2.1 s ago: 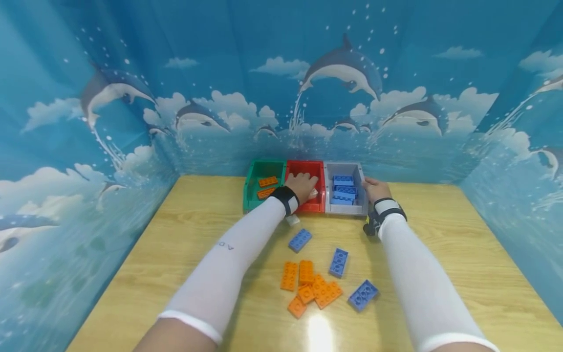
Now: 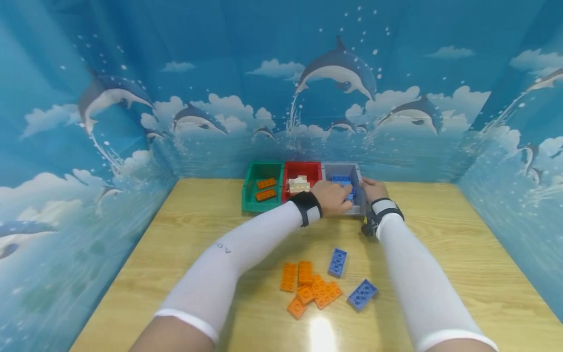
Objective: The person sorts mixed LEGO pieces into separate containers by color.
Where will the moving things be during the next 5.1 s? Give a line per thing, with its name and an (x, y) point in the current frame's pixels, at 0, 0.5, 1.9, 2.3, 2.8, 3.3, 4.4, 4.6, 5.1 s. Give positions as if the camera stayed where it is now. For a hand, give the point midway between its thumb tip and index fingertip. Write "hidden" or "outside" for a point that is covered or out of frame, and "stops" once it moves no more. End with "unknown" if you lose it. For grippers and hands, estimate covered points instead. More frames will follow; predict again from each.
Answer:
small white square LEGO piece: (291, 221) (291, 221) (291, 221) (290, 210) (288, 196) (287, 182) hidden hidden hidden
left hand: (347, 199) (345, 189) (244, 182) stops

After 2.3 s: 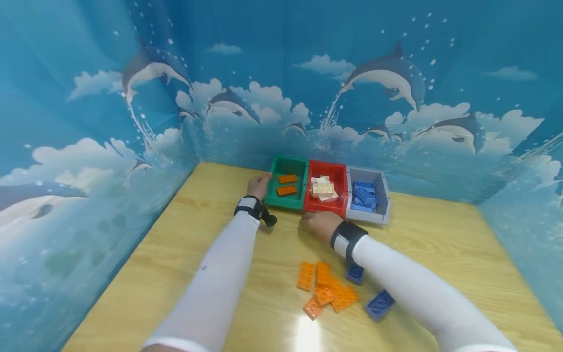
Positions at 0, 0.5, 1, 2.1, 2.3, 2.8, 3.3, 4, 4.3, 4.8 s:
small white square LEGO piece: (313, 210) (314, 196) (314, 181) hidden hidden hidden hidden hidden hidden hidden
orange rectangular LEGO plate: (306, 276) (306, 276) (306, 276) (306, 276) (306, 276) (298, 278) (293, 215) (291, 206) (291, 202) (290, 196)
right hand: (304, 227) (306, 234) (314, 186) (316, 262) (299, 285) (294, 279) (288, 222) (274, 189) (275, 189) (306, 252)

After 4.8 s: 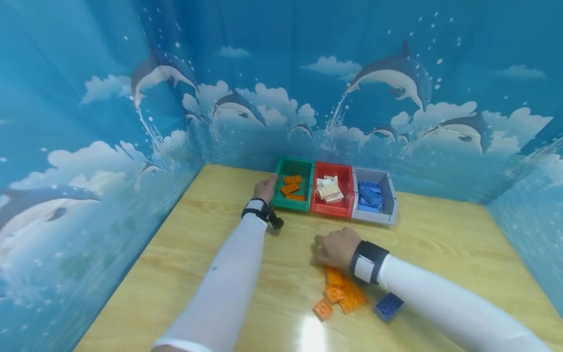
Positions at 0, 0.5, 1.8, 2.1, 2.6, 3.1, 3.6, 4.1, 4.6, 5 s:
blue LEGO brick: (364, 266) (364, 266) (364, 266) (364, 266) (364, 266) (369, 265) (377, 237) (369, 197) hidden hidden
orange LEGO brick: (334, 276) (325, 266) hidden (289, 180) hidden hidden hidden hidden hidden hidden
right hand: (313, 252) (317, 269) (285, 192) (291, 191) (338, 225) (354, 271) (369, 243) (368, 204) (356, 182) (360, 188)

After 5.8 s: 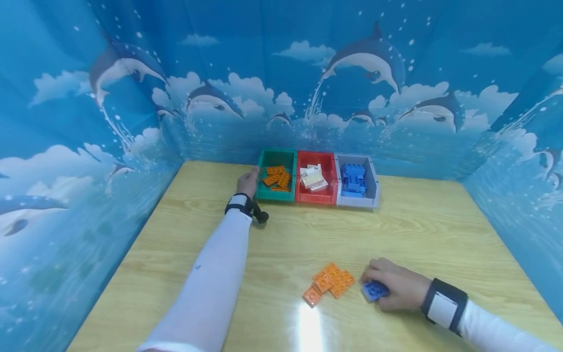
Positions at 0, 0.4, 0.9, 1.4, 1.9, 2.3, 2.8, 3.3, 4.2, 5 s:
blue LEGO brick: (375, 290) (366, 232) (349, 177) (352, 174) stops
small orange square LEGO piece: (312, 295) (312, 295) (312, 295) (312, 295) (312, 295) (312, 295) (310, 290) (312, 237) hidden hidden
right hand: (368, 294) (355, 232) (348, 185) (343, 169) (333, 198) (313, 279) (302, 292) (303, 244) (272, 189) (300, 256)

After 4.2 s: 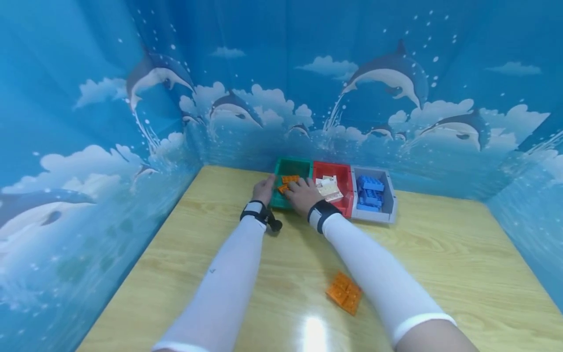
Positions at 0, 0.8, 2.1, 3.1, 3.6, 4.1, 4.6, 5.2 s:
small orange square LEGO piece: (339, 293) (339, 293) (342, 251) hidden hidden hidden hidden hidden
orange rectangular LEGO plate: (340, 284) (340, 284) (340, 284) (340, 284) (340, 284) (338, 283) (325, 255) (299, 216)
right hand: (287, 197) (312, 266) (331, 256) (278, 192) (302, 232) (324, 284) (320, 261) (300, 206)

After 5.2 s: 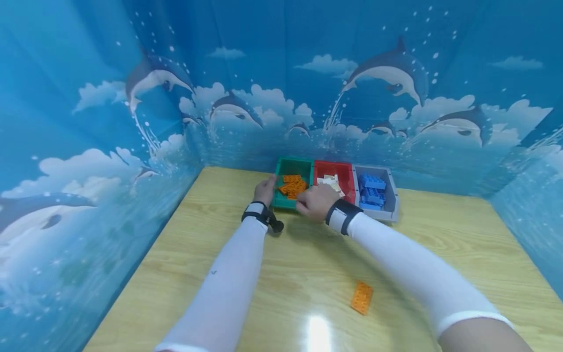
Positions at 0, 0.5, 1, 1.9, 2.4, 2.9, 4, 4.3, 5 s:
orange rectangular LEGO plate: (301, 216) (283, 190) hidden hidden hidden hidden hidden hidden hidden
orange rectangular LEGO plate: (362, 298) (362, 298) (362, 298) (362, 298) (362, 303) (350, 271) hidden hidden hidden
right hand: (301, 206) (282, 189) (280, 187) (339, 299) (353, 305) (345, 274) (283, 195) (284, 192) (312, 181)

